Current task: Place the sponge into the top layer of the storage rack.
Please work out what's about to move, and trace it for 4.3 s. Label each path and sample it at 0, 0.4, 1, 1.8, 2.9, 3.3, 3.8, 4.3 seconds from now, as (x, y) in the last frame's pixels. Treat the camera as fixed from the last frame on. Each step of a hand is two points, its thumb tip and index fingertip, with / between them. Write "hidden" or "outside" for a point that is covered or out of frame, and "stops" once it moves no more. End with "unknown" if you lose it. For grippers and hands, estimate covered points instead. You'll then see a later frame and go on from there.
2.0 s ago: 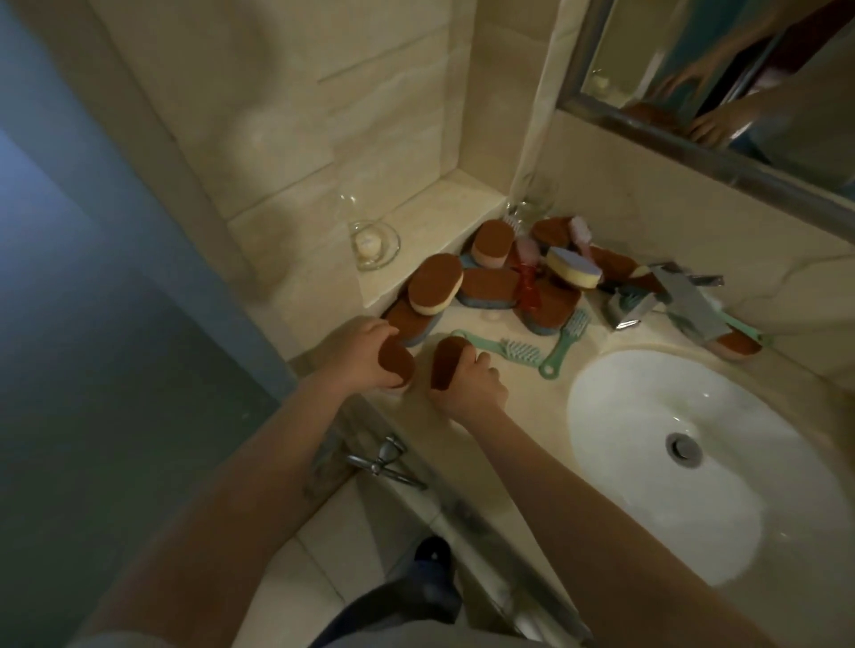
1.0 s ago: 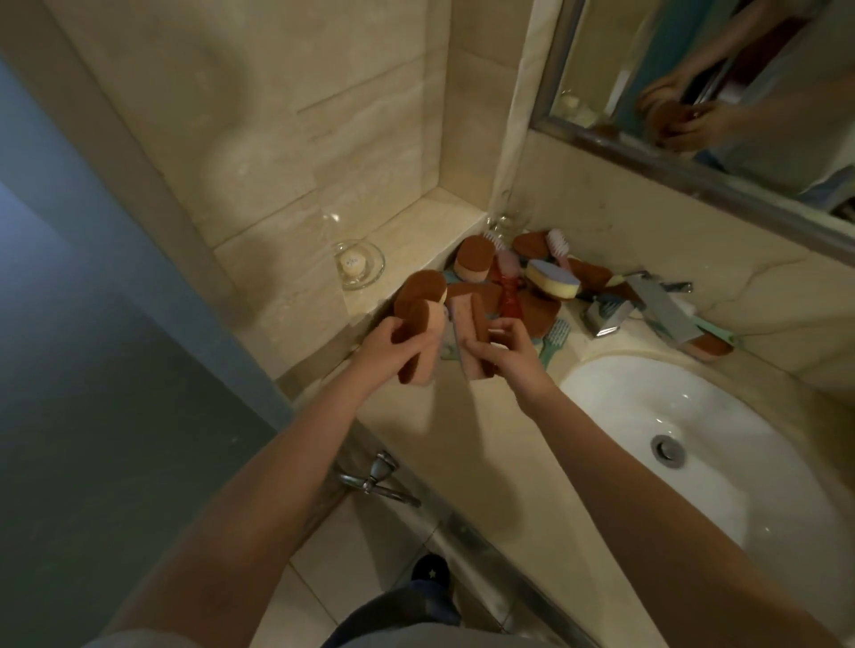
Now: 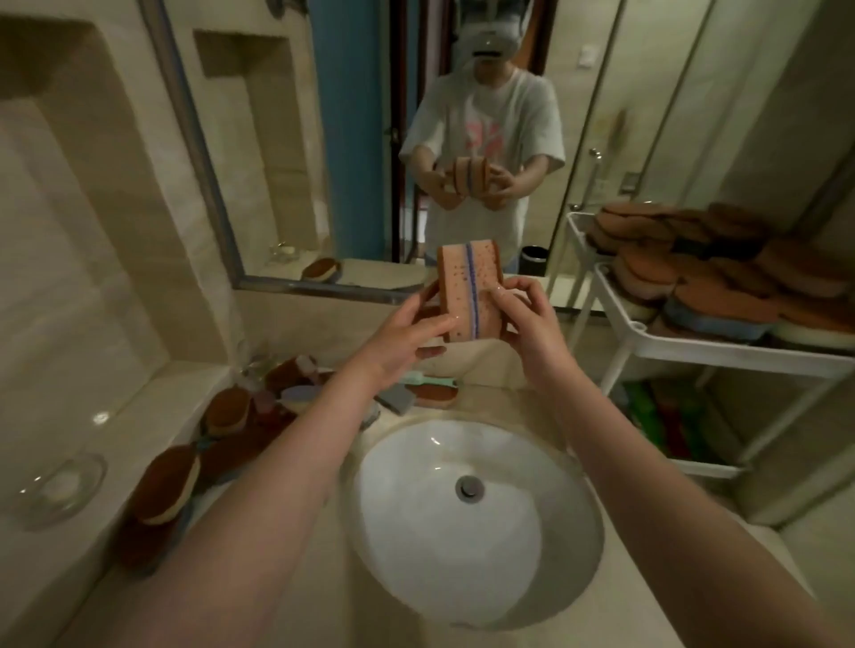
pink sponge with brown top: (456, 291) (620, 239) (706, 234) (722, 258) (708, 252) stops
pink sponge with brown top: (486, 289) (660, 240) (760, 241) (754, 257) (764, 257) stops
left hand: (457, 316)/(450, 286) (624, 258)/(606, 235) (731, 235)/(668, 216) (759, 267)/(695, 242) (439, 298)/(440, 307) (254, 359)/(256, 366) (177, 437)/(156, 436) (192, 464)/(157, 455)
right hand: (490, 289)/(496, 290) (660, 256)/(667, 241) (746, 253)/(769, 236) (779, 252)/(758, 260) (470, 324)/(469, 312) (324, 381)/(331, 375) (277, 403)/(320, 390) (283, 405)/(321, 395)

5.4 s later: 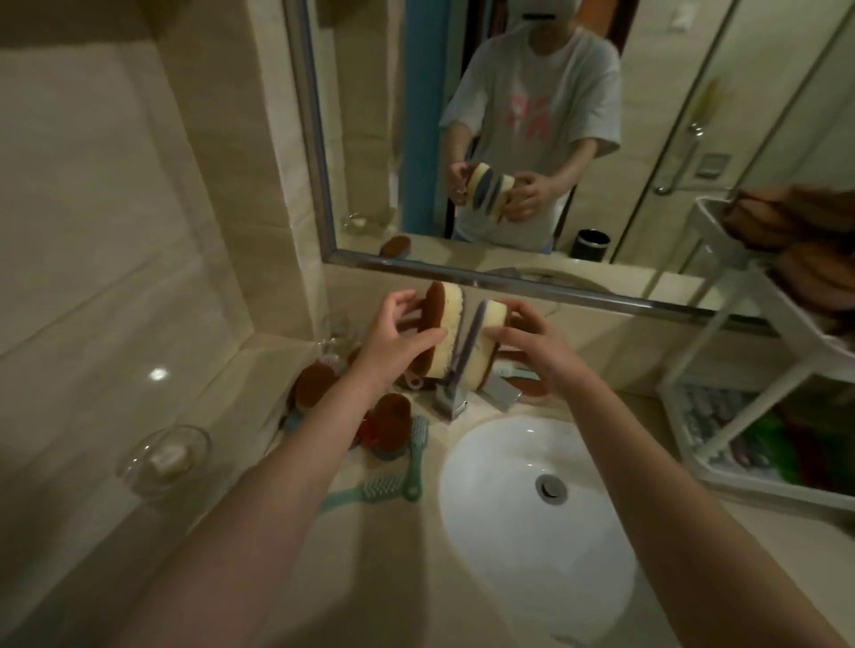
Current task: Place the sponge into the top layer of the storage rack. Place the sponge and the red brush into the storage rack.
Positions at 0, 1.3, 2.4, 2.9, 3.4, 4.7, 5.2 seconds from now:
yellow sponge with brown top: (440, 330) outside outside outside outside hidden hidden
yellow sponge with purple and brown faces: (478, 345) outside (854, 255) stops
left hand: (445, 326)/(421, 291) (844, 246)/(788, 213) outside outside outside (442, 355)/(441, 355) (284, 448)/(268, 442)
right hand: (487, 335)/(486, 311) outside outside outside outside (507, 368)/(502, 361) (364, 420)/(372, 424)

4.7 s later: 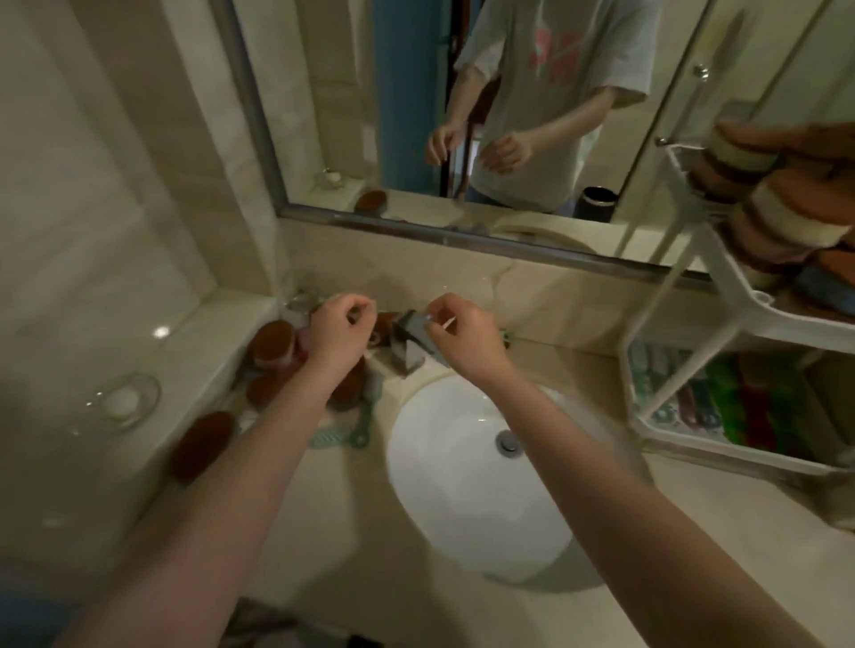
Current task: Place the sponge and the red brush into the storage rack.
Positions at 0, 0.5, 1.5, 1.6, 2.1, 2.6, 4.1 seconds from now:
blue sponge with brown top: (203, 446) (203, 446) (208, 436) (207, 429) (297, 338) (479, 354) (730, 439)
red brush: hidden (297, 356) (305, 353) (306, 353) (362, 305) (556, 333) (773, 390)
left hand: (370, 308)/(372, 308) (226, 396)/(215, 390) (235, 443)/(213, 416) (237, 432)/(213, 408) (323, 334)/(293, 309) (498, 350)/(469, 315) (720, 440)/(683, 390)
right hand: (430, 322)/(428, 314) (308, 372)/(318, 376) (308, 372)/(329, 370) (316, 373)/(329, 372) (372, 342)/(377, 340) (551, 378)/(561, 383) (763, 420)/(761, 426)

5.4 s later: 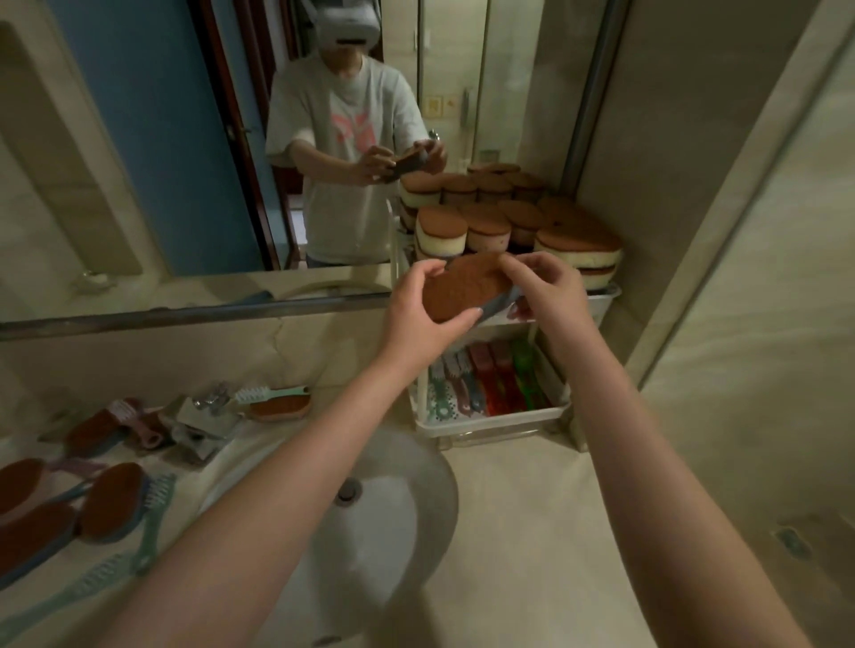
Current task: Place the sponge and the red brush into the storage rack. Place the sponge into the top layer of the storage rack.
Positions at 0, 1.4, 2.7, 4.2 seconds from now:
blue sponge with brown top: (470, 289) (496, 254) hidden hidden
blue sponge with brown top: (32, 541) (32, 541) (40, 540) (55, 367)
blue sponge with brown top: (114, 501) (114, 501) (109, 500) (49, 355)
left hand: (477, 310)/(444, 266) (503, 251)/(496, 226) outside outside
right hand: (504, 254)/(505, 261) (557, 240)/(554, 233) (86, 504)/(129, 468) (30, 367)/(42, 326)

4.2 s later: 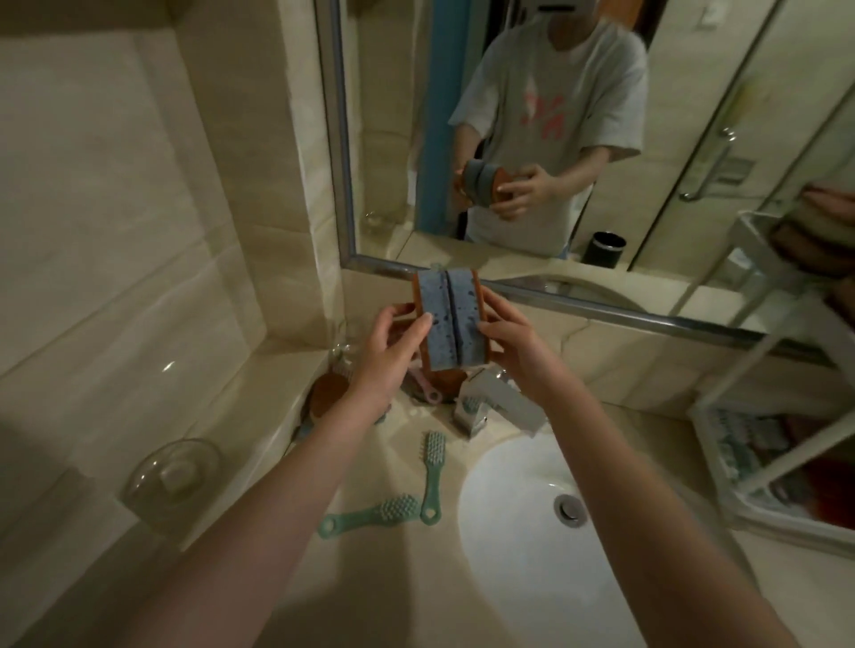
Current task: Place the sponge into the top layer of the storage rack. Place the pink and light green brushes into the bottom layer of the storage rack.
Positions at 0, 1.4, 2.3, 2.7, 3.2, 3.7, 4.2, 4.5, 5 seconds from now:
blue sponge with brown top: (434, 319) outside outside outside outside outside outside stops
blue sponge with brown top: (468, 317) outside outside outside stops
left hand: (428, 314)/(421, 308) outside outside outside outside outside outside (745, 267)/(724, 285) (433, 337)/(431, 346)
right hand: (476, 330)/(466, 287) outside outside outside outside outside outside (817, 291)/(789, 303) (488, 356)/(486, 356)

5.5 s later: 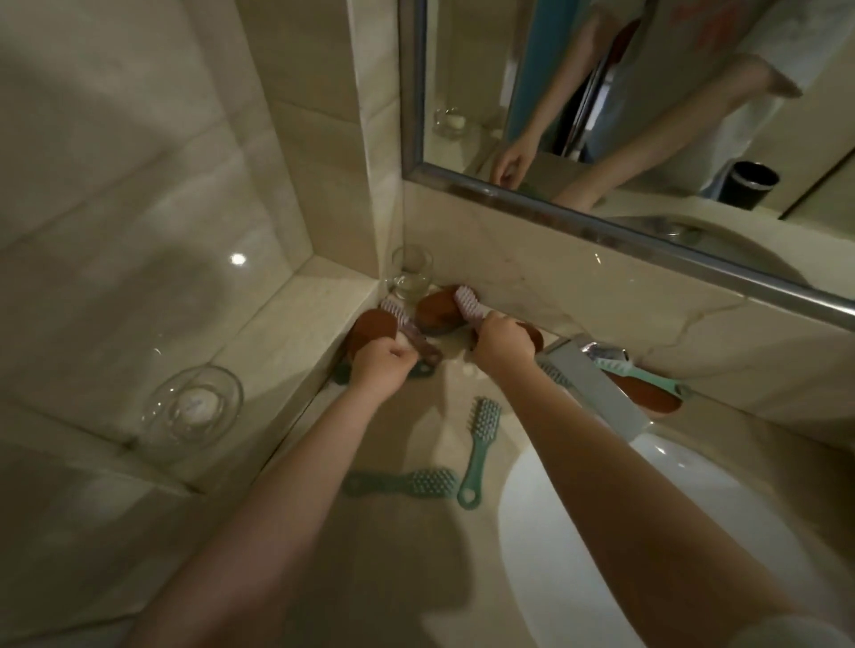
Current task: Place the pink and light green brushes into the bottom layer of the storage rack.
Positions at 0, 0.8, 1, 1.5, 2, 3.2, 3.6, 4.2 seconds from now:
pink brush: (474, 313) (459, 340) (477, 360) (463, 394) (481, 398) outside outside outside
light green brush: (401, 484) (401, 484) (408, 486) (397, 487) (405, 451) outside outside outside
left hand: (414, 349)/(411, 358) (421, 486)/(411, 443) (405, 497)/(402, 455) (366, 501)/(362, 481) (393, 485)/(391, 479) outside outside outside
right hand: (479, 343)/(487, 325) (458, 382)/(474, 373) (465, 405)/(482, 401) (452, 437)/(464, 436) (478, 439)/(480, 440) outside outside outside

